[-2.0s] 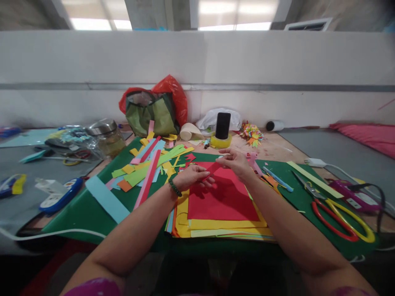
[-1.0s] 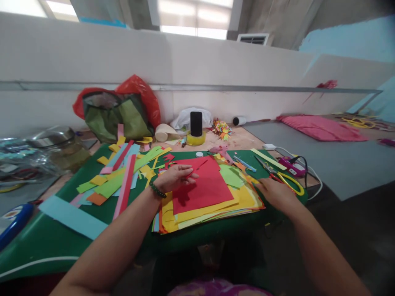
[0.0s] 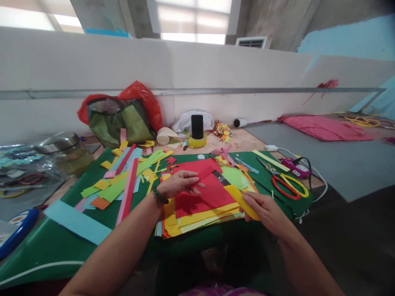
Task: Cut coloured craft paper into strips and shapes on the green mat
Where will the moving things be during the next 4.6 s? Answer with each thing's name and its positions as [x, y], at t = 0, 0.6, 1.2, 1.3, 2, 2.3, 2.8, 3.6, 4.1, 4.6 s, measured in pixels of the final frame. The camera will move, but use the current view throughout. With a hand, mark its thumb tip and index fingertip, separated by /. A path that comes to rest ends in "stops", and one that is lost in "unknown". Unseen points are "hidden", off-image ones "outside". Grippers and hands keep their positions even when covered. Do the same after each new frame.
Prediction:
red paper strip: [204, 173] [201, 173] [203, 173] [204, 174] [201, 172] [194, 171] [192, 168] [189, 168] [189, 168] [200, 176]
yellow utility knife: [238, 196] [254, 182] [260, 186] stops
red paper sheet: [202, 191] [202, 191] [202, 191] [202, 191] [202, 191] [202, 191] [198, 188] [198, 181] stops
left hand: [201, 180]/[200, 180] [200, 179]/[199, 182] [202, 180]/[198, 183] [204, 182]/[199, 185] [199, 176]/[194, 177] [195, 171]/[189, 177] [194, 172]/[188, 176] [191, 172]/[186, 174] [188, 173]/[185, 166] [200, 185]/[197, 177]
right hand: [240, 195]/[241, 209] [255, 189]/[256, 193] [233, 177]/[232, 168] [222, 179]/[223, 167] [211, 175]/[215, 173] [203, 174]/[205, 169] [208, 210]/[204, 191] [204, 198]/[201, 200] [208, 221]/[208, 213] [206, 179]/[210, 174]

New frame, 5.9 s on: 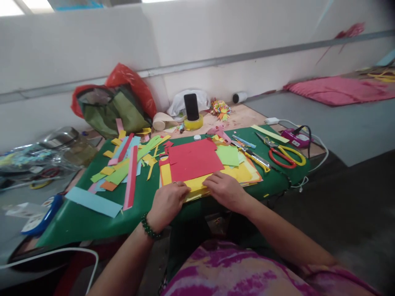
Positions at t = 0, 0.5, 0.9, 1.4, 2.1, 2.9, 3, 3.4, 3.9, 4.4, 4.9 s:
yellow paper sheet: [199, 184] [199, 186] [198, 185] [196, 185] [189, 188] [199, 180] [199, 179] [199, 177] stops
left hand: [184, 192]/[189, 194] [183, 198]/[186, 197] [179, 197]/[183, 198] [177, 194]/[180, 198] [170, 202]/[169, 188] [183, 188]/[182, 194] [183, 189]/[182, 194] [183, 190]/[182, 197] [182, 192]/[181, 196] [182, 192]/[180, 197] [182, 192]/[185, 180]
right hand: [208, 185]/[205, 186] [229, 182]/[224, 184] [230, 183]/[225, 185] [229, 182]/[226, 184] [228, 188]/[224, 183] [224, 175]/[228, 180] [224, 175]/[228, 180] [224, 177]/[228, 181] stops

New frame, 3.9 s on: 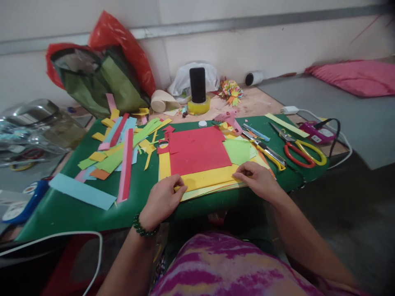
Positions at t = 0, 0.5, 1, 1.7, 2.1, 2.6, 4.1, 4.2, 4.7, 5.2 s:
yellow utility knife: [269, 155] [269, 155] [269, 155] [269, 155] [269, 155] [269, 155] [273, 151] [284, 148] [269, 180] [273, 181]
yellow paper sheet: [207, 176] [205, 175] [207, 175] [207, 178] [208, 178] [205, 180] [203, 186] stops
left hand: [184, 186]/[182, 190] [184, 187]/[181, 191] [183, 187]/[187, 172] [183, 189]/[199, 185] [188, 199]/[199, 187] [212, 222]/[207, 184] [235, 201]/[229, 175] [234, 202]/[230, 175] [232, 203]/[233, 177] [236, 205]/[232, 175]
right hand: [234, 173]/[237, 177] [233, 173]/[237, 177] [233, 174]/[236, 177] [235, 174]/[236, 171] [235, 172]/[236, 168] [218, 188]/[210, 184] [273, 153]/[275, 155] [291, 157]/[292, 156] [281, 187]/[272, 179] [283, 187]/[271, 180]

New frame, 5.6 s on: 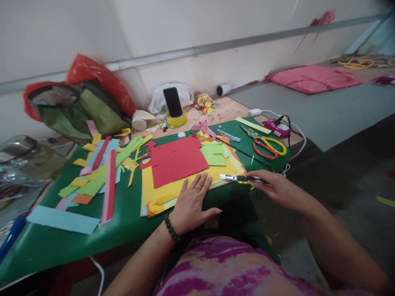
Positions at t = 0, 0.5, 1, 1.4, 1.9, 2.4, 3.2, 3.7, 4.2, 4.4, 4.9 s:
yellow utility knife: [243, 179] [237, 186] [236, 187] [229, 188] [225, 192] [223, 193] [209, 199] [207, 200] [198, 204] [194, 206] [197, 213]
left hand: [221, 210]/[212, 178] [224, 213]/[211, 177] [204, 220]/[193, 184] unknown
right hand: [252, 182]/[243, 178] [246, 189]/[237, 184] [243, 190]/[237, 185] [239, 192]/[230, 185] [234, 196]/[226, 190] [232, 197]/[224, 191] [220, 202]/[212, 196] [218, 203]/[212, 197] [209, 207]/[201, 202] [205, 209]/[197, 203] [214, 215]/[204, 211]

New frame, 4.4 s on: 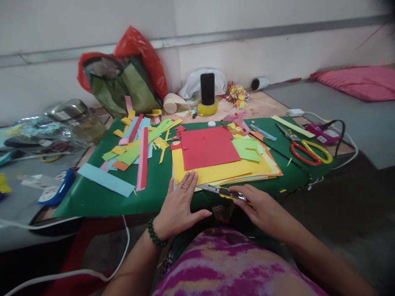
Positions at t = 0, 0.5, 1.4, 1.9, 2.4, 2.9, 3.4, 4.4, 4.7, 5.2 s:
red paper strip: hidden hidden hidden hidden hidden hidden [192, 138] [197, 132] [197, 129] [198, 128]
yellow utility knife: [226, 192] [230, 200] [262, 146] stops
yellow paper strip: hidden [223, 182] [227, 179] [230, 180] [220, 226] [187, 139] [176, 141] [184, 156] stops
left hand: [211, 213]/[199, 175] [207, 208]/[197, 173] [220, 183]/[218, 178] [206, 179]/[211, 179] [224, 172]/[229, 168] [195, 133]/[194, 134] [185, 126]/[179, 129] [204, 133]/[199, 137] [203, 130]/[200, 135] [204, 129]/[201, 136]
right hand: [236, 198]/[226, 191] [246, 206]/[235, 199] [241, 178]/[235, 171] [259, 184]/[256, 189] [272, 205]/[265, 205] [220, 133]/[220, 140] [195, 137]/[195, 134] [201, 130]/[200, 124] [199, 122]/[202, 114] [199, 118]/[201, 118]

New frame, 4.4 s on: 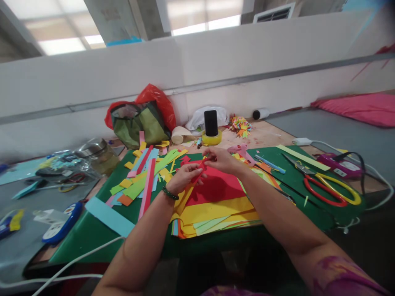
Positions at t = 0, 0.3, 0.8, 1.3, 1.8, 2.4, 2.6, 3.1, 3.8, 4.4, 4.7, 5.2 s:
red paper strip: [201, 167] [201, 164] [201, 163] [202, 163] [203, 163] [204, 164] [204, 163] [202, 159] [200, 156] [203, 165] [198, 169] [188, 189]
yellow paper strip: [188, 192] [188, 193] [188, 193] [188, 192] [192, 191] [195, 191] [194, 191] [193, 187] [195, 182] [196, 179] [196, 181] [192, 180]
left hand: [207, 169]/[203, 171] [206, 167]/[205, 169] [207, 165]/[205, 170] [206, 164]/[204, 171] [207, 167]/[206, 173] [207, 173]/[207, 178] [206, 173]/[206, 177] [203, 169]/[203, 173] [204, 166]/[204, 169] [201, 165]/[201, 168] [194, 162]/[193, 167] [200, 163]/[202, 164]
right hand: [205, 164]/[204, 158] [203, 158]/[205, 149] [203, 155]/[205, 153] [203, 155]/[204, 149] [205, 152]/[205, 149] [207, 150]/[209, 146] [208, 148]/[211, 145] [207, 146]/[209, 144] [198, 164]/[197, 156] [198, 165]/[196, 160] [199, 168]/[192, 167] [199, 160]/[199, 158]

